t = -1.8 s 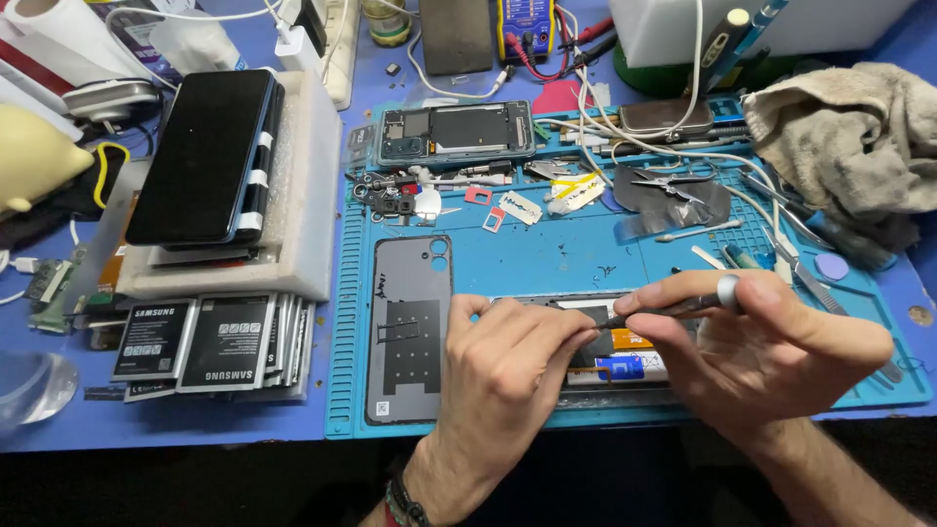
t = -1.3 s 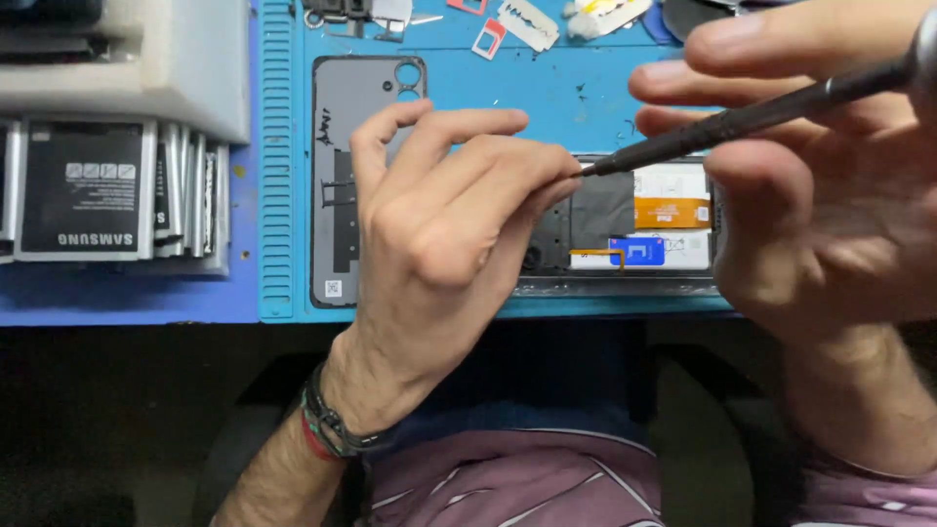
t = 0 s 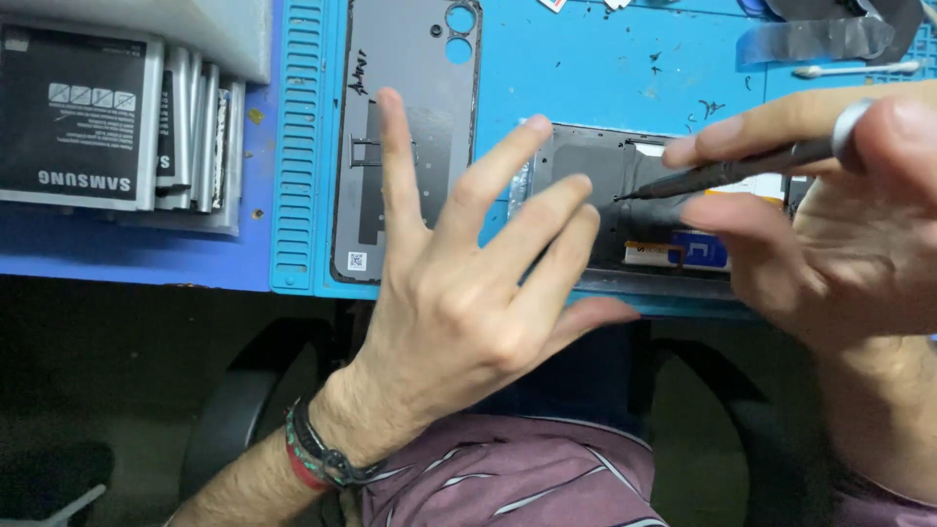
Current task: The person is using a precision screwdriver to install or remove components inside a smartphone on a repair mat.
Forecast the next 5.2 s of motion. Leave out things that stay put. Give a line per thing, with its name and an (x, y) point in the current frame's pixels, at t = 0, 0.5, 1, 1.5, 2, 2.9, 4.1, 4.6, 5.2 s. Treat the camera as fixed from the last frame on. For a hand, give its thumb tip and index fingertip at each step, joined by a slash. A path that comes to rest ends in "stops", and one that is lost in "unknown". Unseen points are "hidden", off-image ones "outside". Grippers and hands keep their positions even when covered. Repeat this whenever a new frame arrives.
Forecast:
black precision screwdriver: (747, 167) (742, 144) (745, 142) (752, 134) (733, 129) (713, 125) (746, 151) (743, 176) (739, 205)
left hand: (661, 292)/(574, 222) (693, 312)/(778, 273) (729, 329)/(797, 272) (675, 314)/(727, 242) (714, 318)/(774, 279) (686, 344)/(663, 241) (621, 294)/(596, 127) (616, 171)/(627, 141) (634, 234)/(644, 123)
right hand: (705, 200)/(875, 116) (750, 131)/(825, 50) (765, 129)/(850, 37) (752, 131)/(850, 42) (742, 101)/(817, 26) (737, 113)/(743, 76) (725, 167)/(793, 80) (736, 229)/(642, 229) (752, 220)/(718, 182)

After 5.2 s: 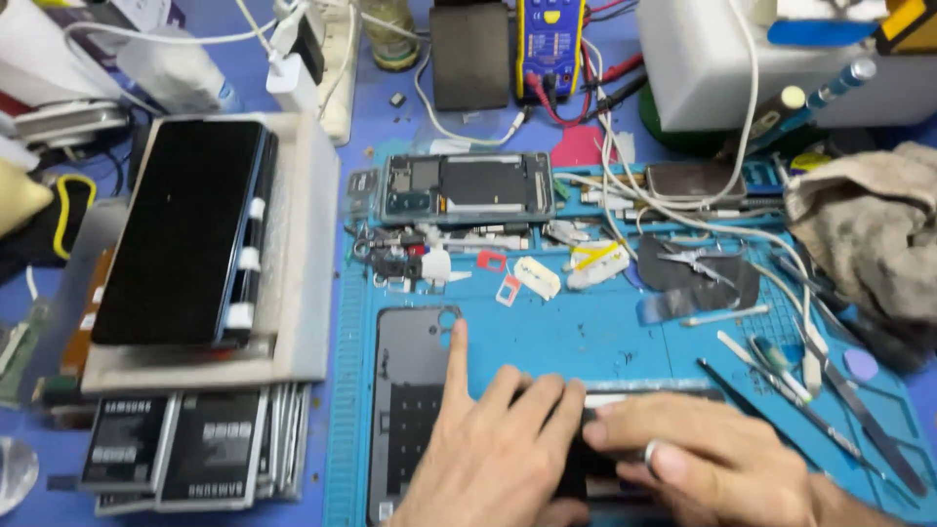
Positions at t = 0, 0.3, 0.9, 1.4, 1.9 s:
black precision screwdriver: (635, 455) (622, 439) (615, 434) (612, 439) (637, 445)
left hand: (583, 465)/(573, 385) (571, 402)/(565, 391) (576, 510)/(565, 390) (590, 510)/(559, 401) (592, 510)/(558, 405)
right hand: (646, 466)/(619, 439) (634, 431)/(588, 428) (607, 452)/(644, 440) (612, 475)/(627, 421) (618, 463)/(636, 441)

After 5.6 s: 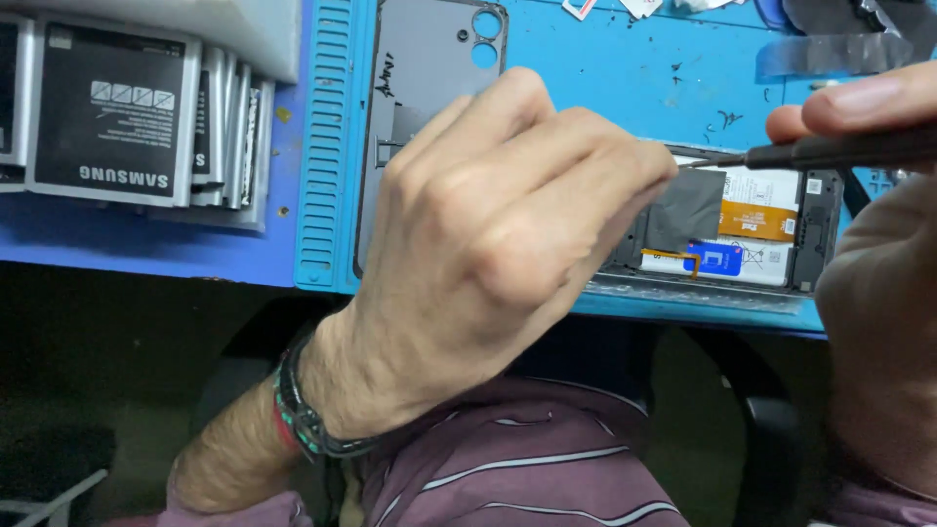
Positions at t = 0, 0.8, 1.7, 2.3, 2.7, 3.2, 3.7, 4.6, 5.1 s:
black precision screwdriver: (834, 152) (777, 84) (700, 116) (656, 102) (702, 140) (686, 151) stops
left hand: (650, 142)/(639, 180) (607, 123)/(586, 157) (625, 237)/(566, 152) (773, 243)/(801, 185) (761, 250)/(794, 183) (724, 256)/(753, 220) (730, 245)/(722, 196) (736, 255)/(756, 195) (742, 255)/(771, 194)
right hand: outside/(840, 105) (726, 174)/(788, 115) (651, 125)/(785, 31) (687, 132)/(670, 78) (709, 175)/(709, 148) (689, 168)/(675, 98) (642, 199)/(623, 202) (639, 168)/(656, 141) (626, 162)/(659, 129)

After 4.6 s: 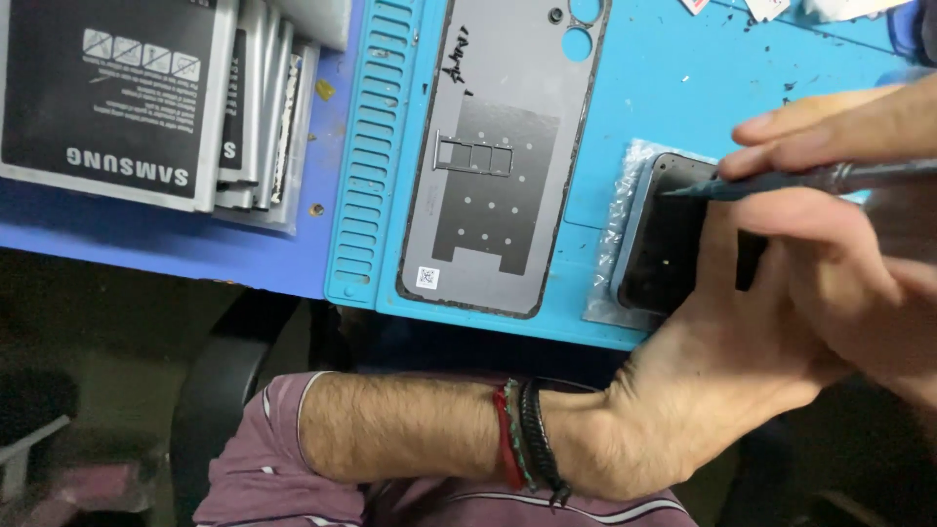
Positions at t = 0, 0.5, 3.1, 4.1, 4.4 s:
black precision screwdriver: (813, 180) (812, 185) (792, 149) (766, 149) (863, 191)
left hand: (816, 298)/(859, 239) (822, 299)/(879, 241) (265, 110)/(301, 128) (539, 196)/(478, 196) (584, 141)/(628, 208)
right hand: (737, 193)/(766, 166) (721, 184)/(775, 153) (773, 182)/(812, 125) (747, 167)/(856, 121) (867, 219)/outside

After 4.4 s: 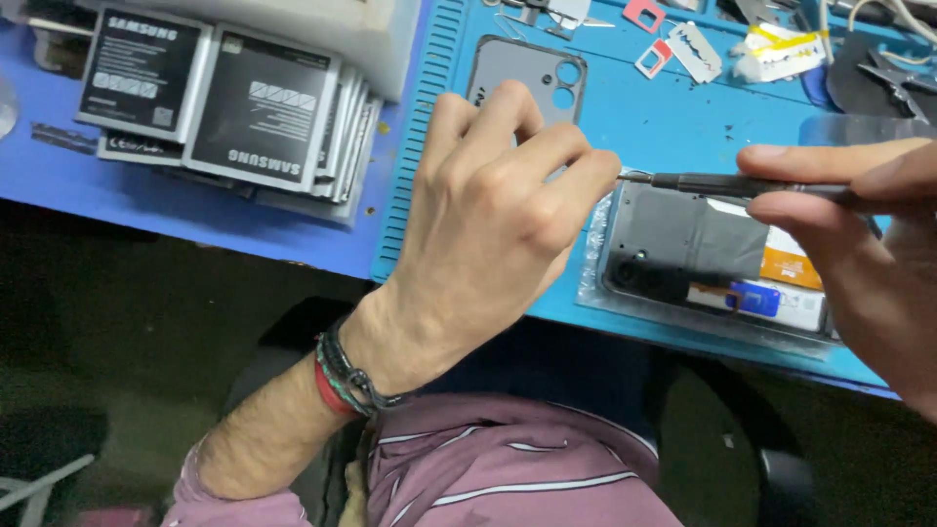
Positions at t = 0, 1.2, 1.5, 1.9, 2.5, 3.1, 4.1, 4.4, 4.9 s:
black precision screwdriver: (769, 187) (834, 190) (833, 193) (831, 193) (829, 189) (793, 232) (741, 241) (736, 229) (743, 216)
left hand: (550, 143)/(582, 186) (724, 187)/(689, 195) (731, 193)/(697, 193) (715, 187)/(681, 199) (723, 193)/(679, 208) (643, 312)/(646, 122) (832, 487)/(850, 503) (831, 498)/outside (823, 522)/outside
right hand: (777, 209)/(834, 163) (897, 195)/(868, 174) (885, 190)/(880, 181) (812, 201)/(860, 178) (934, 177)/(829, 167) (748, 218)/(756, 217) (740, 237)/(716, 226) (779, 248)/(781, 171) (709, 226)/(773, 203)

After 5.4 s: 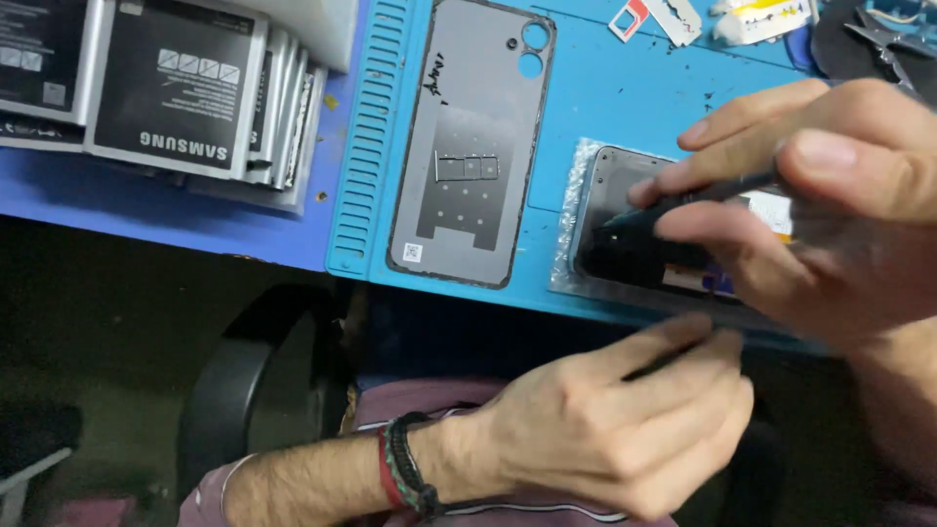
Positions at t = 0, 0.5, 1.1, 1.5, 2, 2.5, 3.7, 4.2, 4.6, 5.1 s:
black precision screwdriver: (710, 195) (721, 229) (739, 240) (709, 234) (722, 243) (716, 235) hidden hidden hidden outside
left hand: (727, 418)/(738, 388) (735, 249)/(736, 230) (699, 214)/(728, 207) (738, 260)/(780, 229) (733, 253)/(752, 227) (723, 234)/(731, 220) (368, 39)/(411, 87) (404, 36)/(392, 123) (626, 152)/(587, 186) outside/(936, 244)
right hand: (675, 225)/(796, 154) (762, 199)/(662, 207) (670, 264)/(660, 212) (685, 242)/(643, 231) (672, 290)/(651, 238) (659, 268)/(642, 227) unknown

